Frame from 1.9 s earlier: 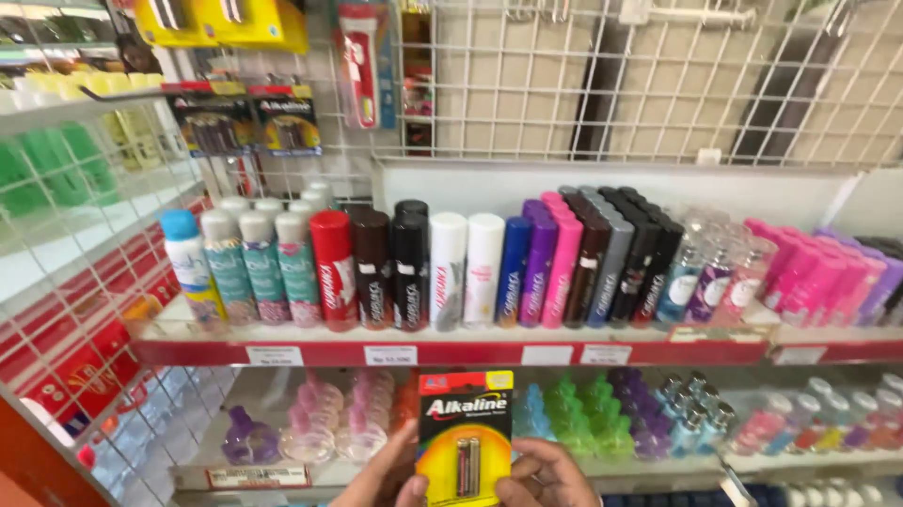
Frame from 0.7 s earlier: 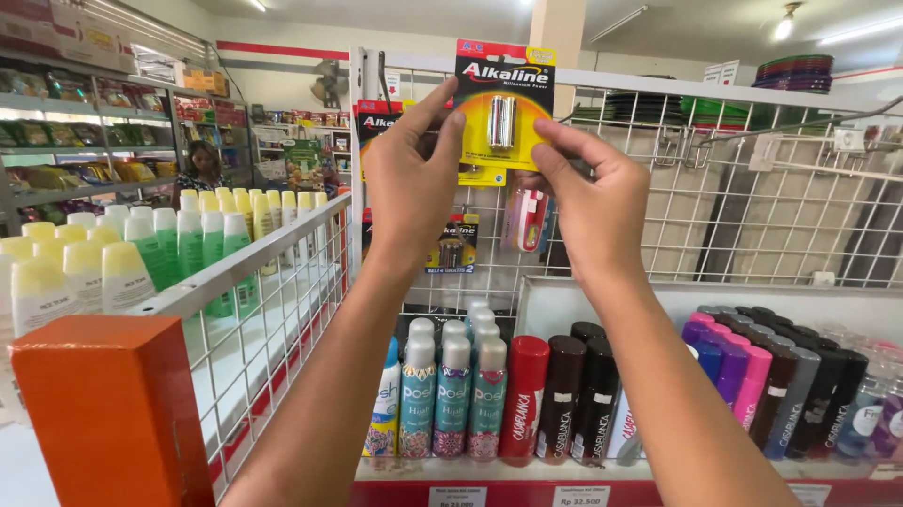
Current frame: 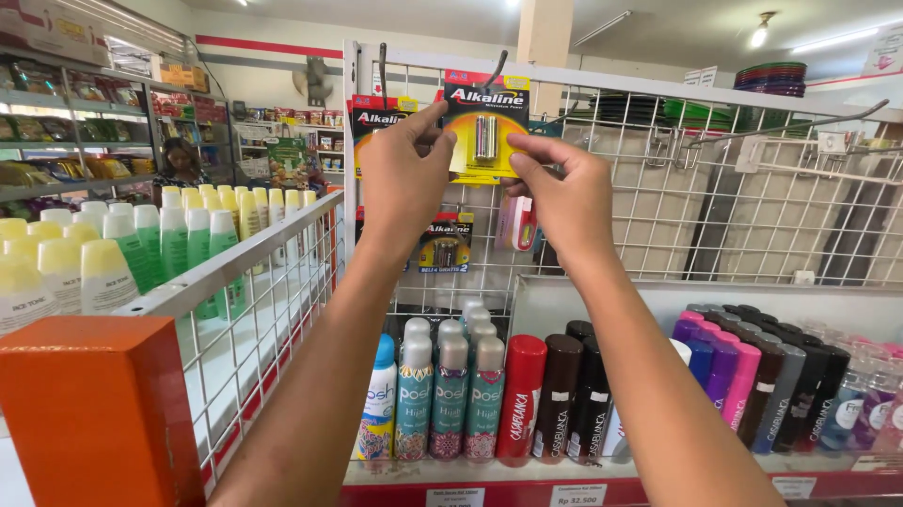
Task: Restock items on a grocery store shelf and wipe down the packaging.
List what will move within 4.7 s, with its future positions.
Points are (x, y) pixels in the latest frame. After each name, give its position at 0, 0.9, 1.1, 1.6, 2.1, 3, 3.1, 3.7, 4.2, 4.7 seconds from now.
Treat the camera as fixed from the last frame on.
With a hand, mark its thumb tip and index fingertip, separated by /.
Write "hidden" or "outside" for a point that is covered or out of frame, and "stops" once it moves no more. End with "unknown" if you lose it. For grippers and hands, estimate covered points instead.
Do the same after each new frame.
yellow Alkaline battery pack: (484, 127) (473, 188) hidden hidden hidden hidden hidden hidden hidden hidden
left hand: (450, 137)/(441, 100) (454, 193)/(451, 179) (549, 300)/(558, 300) outside outside outside outside outside outside outside
right hand: (515, 159)/(510, 139) (571, 317)/(560, 279) outside/(676, 450) outside outside outside outside outside outside outside

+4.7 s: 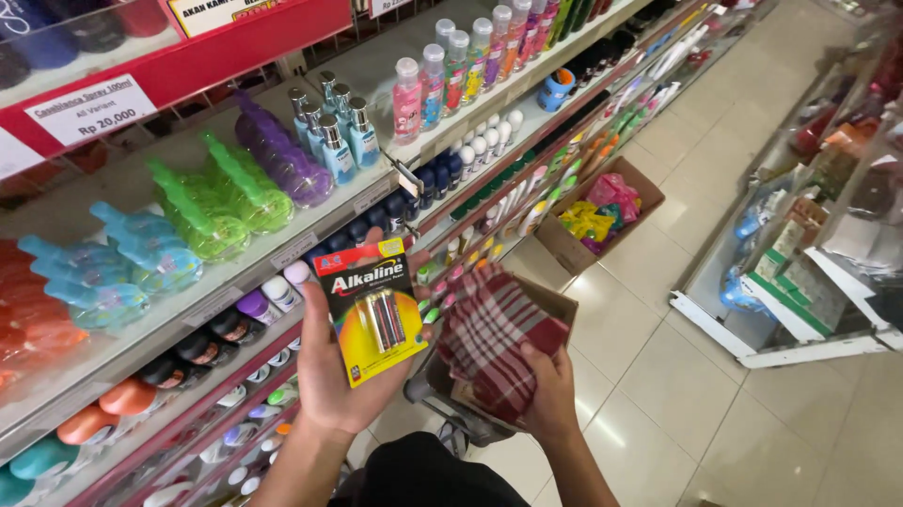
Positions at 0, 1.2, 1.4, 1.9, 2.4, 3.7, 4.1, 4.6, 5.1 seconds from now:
yellow Alkaline battery pack: (372, 310) (113, 427) (26, 472) outside (161, 487) outside (142, 505) hidden hidden
red plaid cloth: (497, 338) outside outside outside outside outside outside (281, 433) (382, 393)
left hand: (302, 284)/(378, 236) outside/(162, 306) outside/(108, 313) (29, 483)/(165, 383) (70, 467)/(201, 378) outside/(259, 478) outside/(226, 440) (258, 461)/(336, 410) (376, 423)/(427, 400)
right hand: (520, 351)/(516, 334) outside outside outside outside outside outside (292, 491)/(304, 424) (389, 446)/(384, 381)

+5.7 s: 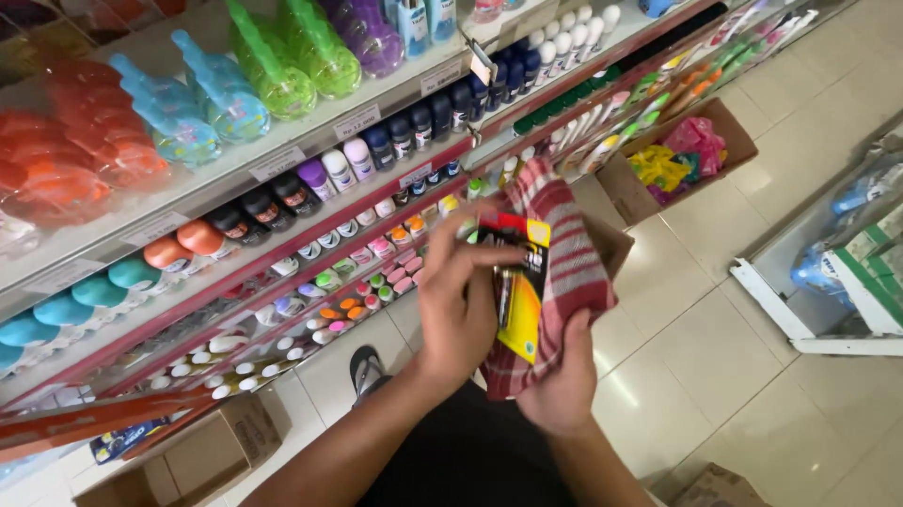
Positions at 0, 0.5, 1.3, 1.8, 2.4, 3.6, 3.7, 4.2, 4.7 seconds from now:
yellow Alkaline battery pack: (516, 286) (515, 293) (512, 304) (504, 295) (480, 296) (464, 313) (453, 283) (462, 305) (459, 299)
red plaid cloth: (559, 268) (490, 296) (557, 299) (497, 355) (468, 344) (518, 273) (453, 336) (532, 305) (521, 316)
left hand: (488, 251)/(502, 234) (461, 286)/(507, 266) (499, 266)/(540, 235) (473, 284)/(526, 262) (446, 290)/(502, 277) (443, 291)/(476, 274) (426, 288)/(469, 280) (436, 274)/(482, 244) (441, 275)/(472, 219)
right hand: (596, 307)/(545, 268) (487, 336)/(500, 311) (513, 297)/(522, 291) (465, 358)/(490, 330) (451, 338)/(460, 309) (485, 286)/(495, 256) (460, 325)/(457, 292) (486, 336)/(496, 307) (499, 324)/(509, 305)

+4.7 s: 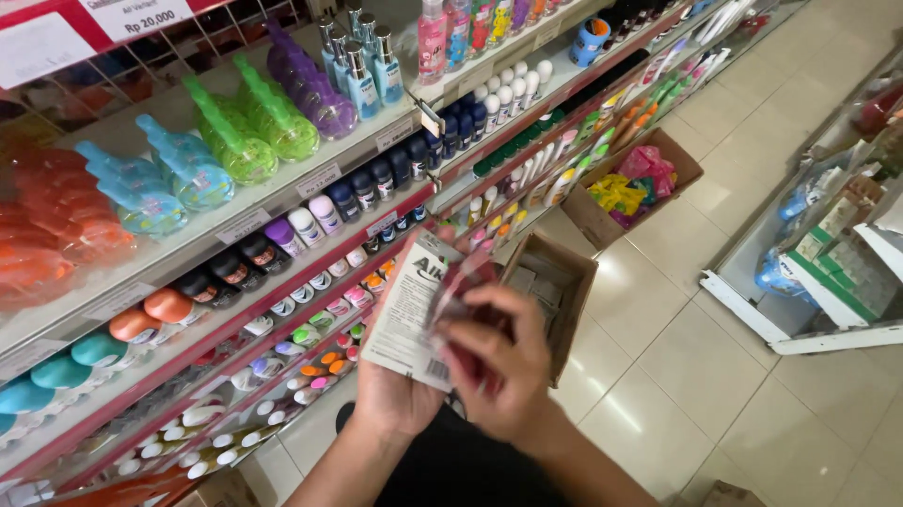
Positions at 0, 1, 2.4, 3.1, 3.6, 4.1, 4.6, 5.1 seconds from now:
yellow Alkaline battery pack: (418, 310) (398, 326) (423, 318) (345, 313) (314, 330) (283, 335) (207, 315) (213, 353)
red plaid cloth: (474, 317) (506, 317) (472, 318) (397, 269) (335, 312) (345, 339) (316, 368) (195, 390)
left hand: (397, 288)/(423, 235) (366, 299)/(392, 243) (396, 285)/(441, 235) (313, 305)/(371, 258) (302, 324)/(317, 273) (261, 323)/(289, 295) (162, 311)/(195, 277) (195, 327)/(248, 290)
right hand: (456, 328)/(460, 307) (505, 309)/(518, 269) (441, 318)/(453, 289) (377, 251)/(391, 226) (311, 298)/(317, 267) (322, 316)/(328, 295) (307, 333)/(313, 316) (181, 405)/(173, 372)

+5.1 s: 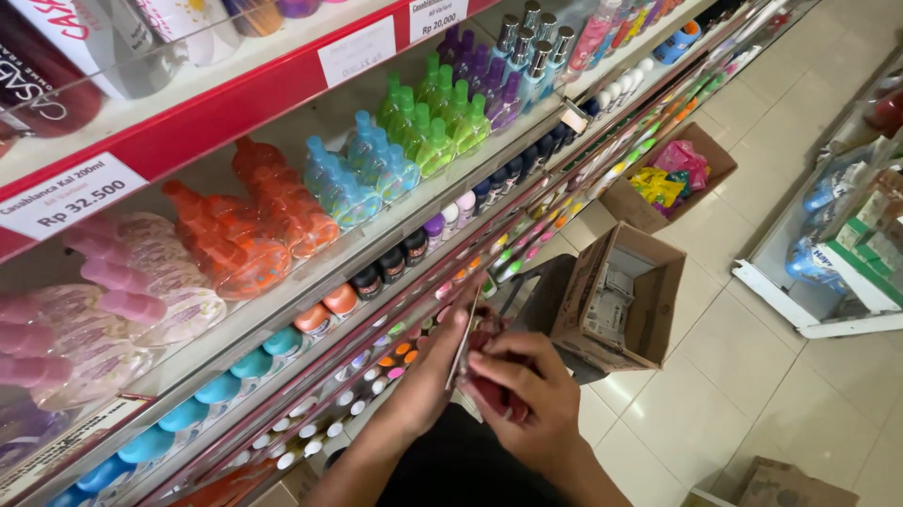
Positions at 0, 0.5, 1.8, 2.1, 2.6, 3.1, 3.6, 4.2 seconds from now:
yellow Alkaline battery pack: (464, 338) (453, 380) (491, 303) (511, 289) (571, 287) (635, 299) (663, 269) (702, 254)
red plaid cloth: (492, 369) (486, 369) (523, 377) (541, 369) (616, 343) (676, 333) (721, 356) (751, 345)
left hand: (461, 313)/(477, 279) (449, 315)/(497, 300) (465, 262)/(506, 234) (485, 253)/(530, 225) (556, 238)/(592, 216) (620, 245)/(656, 237) (617, 219)/(645, 180) (721, 244)/(674, 194)
right hand: (466, 384)/(482, 353) (466, 357)/(478, 329) (489, 368)/(501, 338) (520, 344)/(536, 316) (590, 325)/(609, 298) (641, 320)/(667, 295) (686, 340)/(693, 315) (720, 327)/(748, 300)

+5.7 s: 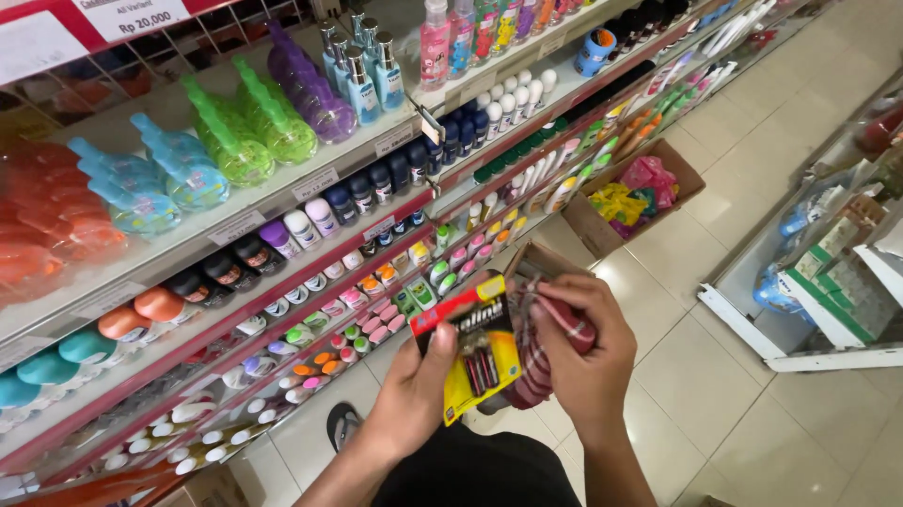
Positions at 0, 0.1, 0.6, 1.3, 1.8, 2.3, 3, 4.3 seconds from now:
yellow Alkaline battery pack: (471, 349) (464, 342) (441, 324) (403, 310) (438, 321) (492, 317) (460, 361) (499, 331)
red plaid cloth: (542, 345) (540, 341) (477, 338) (446, 366) (476, 357) (525, 321) (478, 336) (515, 345)
left hand: (453, 328)/(484, 306) (437, 312)/(475, 297) (388, 297)/(429, 253) (328, 282)/(379, 229) (401, 293)/(454, 274) (464, 299)/(446, 275) (435, 291)/(465, 285) (493, 317)/(508, 293)
right hand: (531, 314)/(541, 293) (535, 316)/(546, 295) (468, 357)/(463, 319) (444, 392)/(434, 359) (466, 381)/(462, 343) (557, 317)/(521, 291) (485, 345)/(468, 312) (514, 322)/(513, 323)

